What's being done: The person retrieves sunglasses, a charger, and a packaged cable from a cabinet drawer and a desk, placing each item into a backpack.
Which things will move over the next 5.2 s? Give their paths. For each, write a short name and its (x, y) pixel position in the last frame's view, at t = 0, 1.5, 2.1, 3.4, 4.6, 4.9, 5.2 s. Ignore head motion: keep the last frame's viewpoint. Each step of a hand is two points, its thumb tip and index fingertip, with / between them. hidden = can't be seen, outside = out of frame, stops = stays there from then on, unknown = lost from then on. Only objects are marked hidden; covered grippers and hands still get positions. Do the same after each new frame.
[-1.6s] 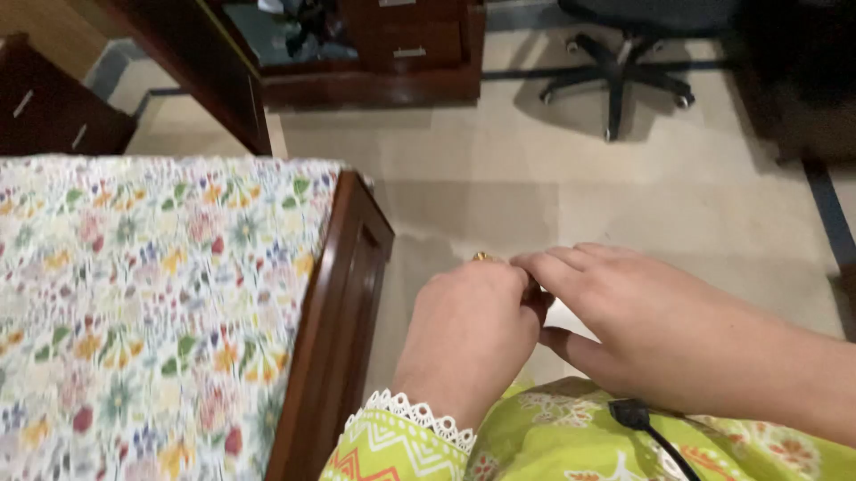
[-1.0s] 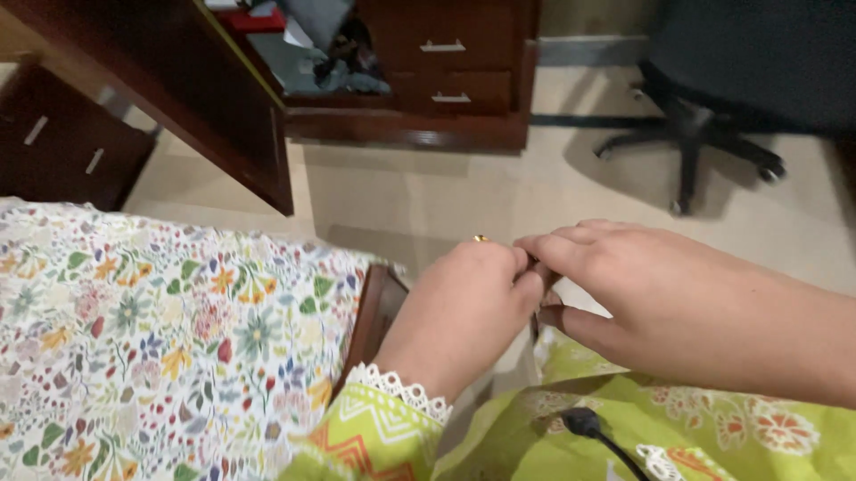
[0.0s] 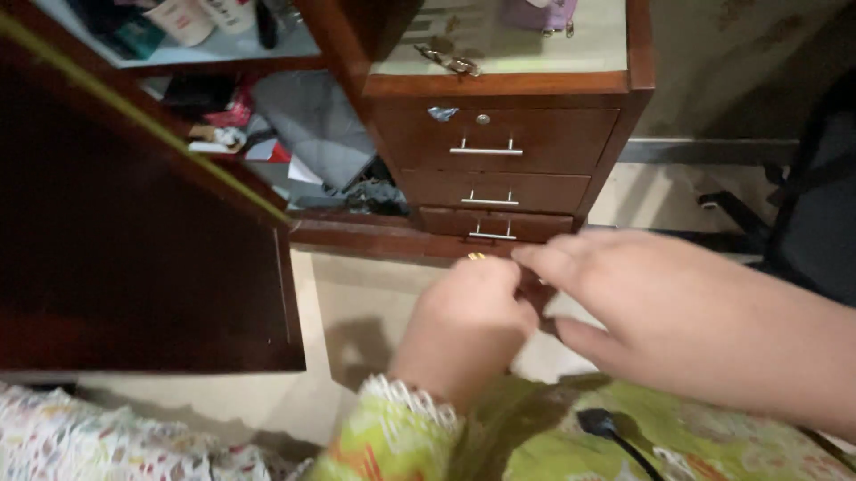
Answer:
brown-lensed gold-frame sunglasses: (447, 60) (434, 18) (437, 13) (835, 172) hidden hidden hidden
left hand: (521, 297)/(518, 296) (454, 105)/(450, 106) (454, 99)/(461, 111) (757, 238)/(746, 253) outside outside unknown
right hand: (561, 330)/(525, 256) (481, 87)/(461, 63) (475, 90)/(477, 67) (750, 251)/(749, 248) outside unknown

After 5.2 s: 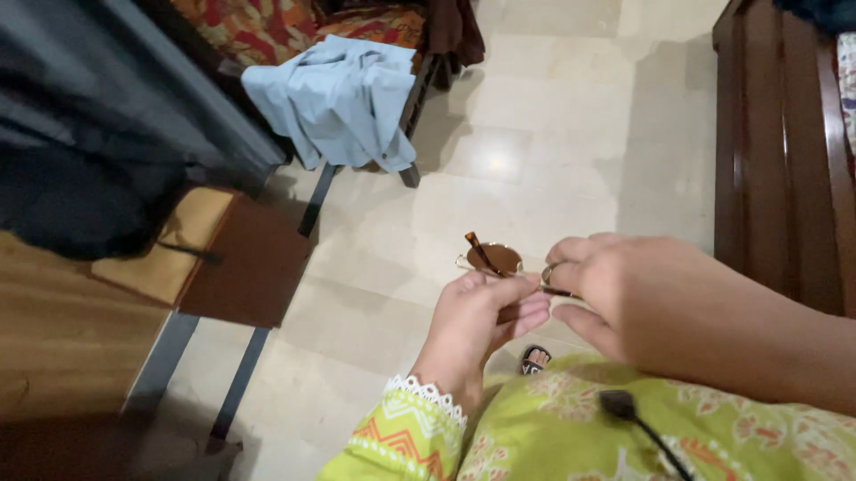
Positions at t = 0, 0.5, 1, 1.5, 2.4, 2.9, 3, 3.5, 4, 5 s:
brown-lensed gold-frame sunglasses: (524, 274) (587, 79) outside outside outside outside outside outside outside outside
left hand: (526, 276)/(529, 285) (582, 74)/(577, 91) outside outside outside outside outside outside outside outside
right hand: (563, 319)/(559, 296) (616, 107)/(609, 108) outside outside outside outside outside outside outside outside

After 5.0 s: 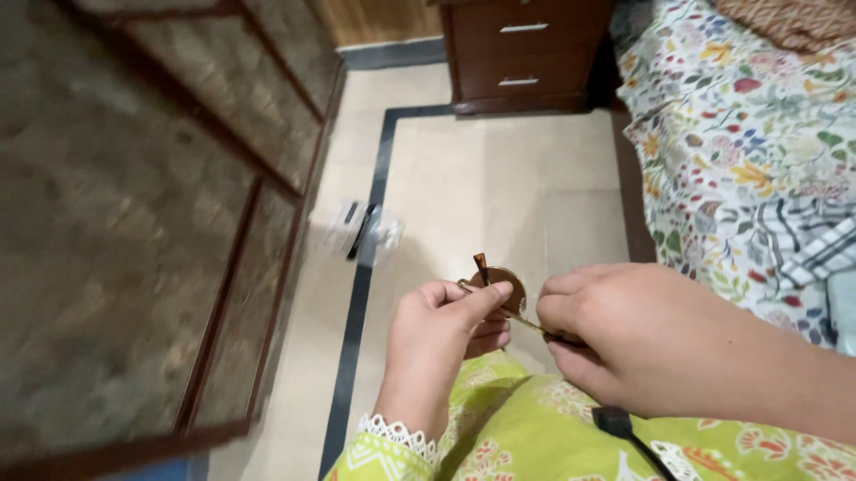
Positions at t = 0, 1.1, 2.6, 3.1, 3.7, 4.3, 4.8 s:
brown-lensed gold-frame sunglasses: (526, 315) outside outside outside outside outside outside
left hand: (502, 284)/(482, 304) outside outside outside outside outside outside
right hand: (559, 355)/(569, 343) outside outside outside outside outside outside

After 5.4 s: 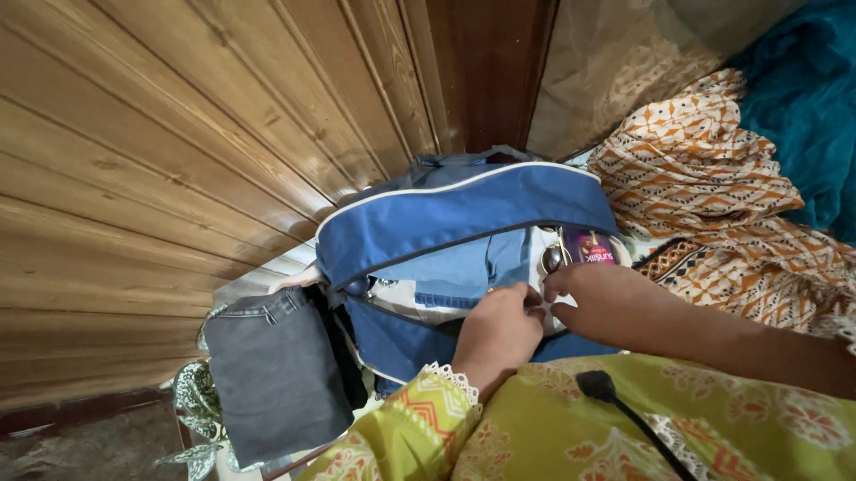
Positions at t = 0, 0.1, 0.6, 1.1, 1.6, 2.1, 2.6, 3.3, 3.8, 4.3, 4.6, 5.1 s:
left hand: (539, 310)/(534, 300) (533, 306)/(529, 305) (482, 335)/(468, 337) (441, 423)/(435, 419) outside outside outside outside outside unknown
right hand: (559, 313)/(551, 304) (551, 320)/(543, 305) (490, 364)/(485, 339) (456, 450)/(454, 421) outside outside outside outside outside unknown

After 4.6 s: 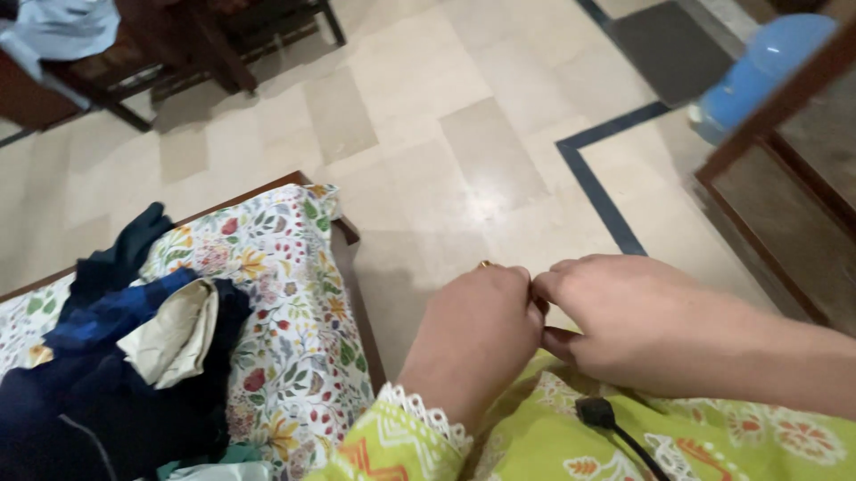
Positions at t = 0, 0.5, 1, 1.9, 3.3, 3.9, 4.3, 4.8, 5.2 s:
left hand: (534, 299)/(517, 310) (432, 109)/(431, 126) (351, 27)/(353, 36) outside outside outside outside outside outside
right hand: (549, 341)/(560, 321) (461, 114)/(462, 116) (372, 12)/(372, 20) outside outside outside outside outside outside

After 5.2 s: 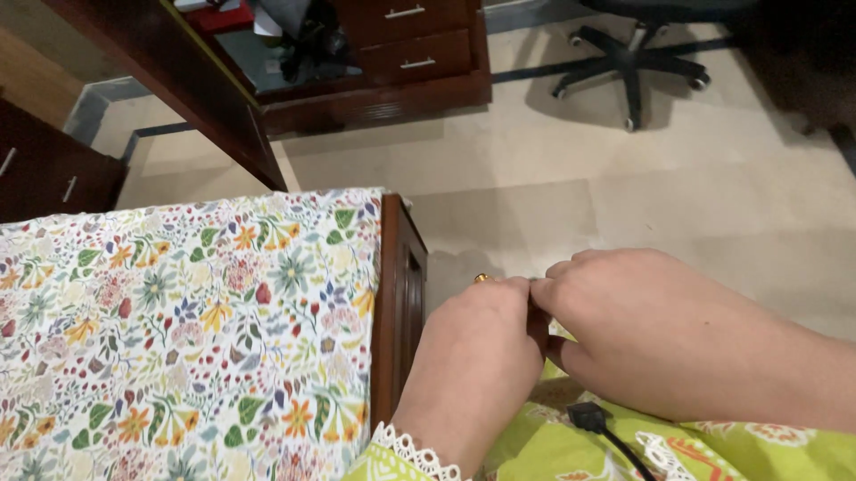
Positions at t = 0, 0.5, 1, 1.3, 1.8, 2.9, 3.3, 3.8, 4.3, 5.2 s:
left hand: (533, 328)/(530, 325) (509, 86)/(511, 95) outside outside outside outside outside outside outside outside
right hand: (574, 344)/(565, 323) (548, 87)/(542, 88) outside outside outside outside outside outside outside outside

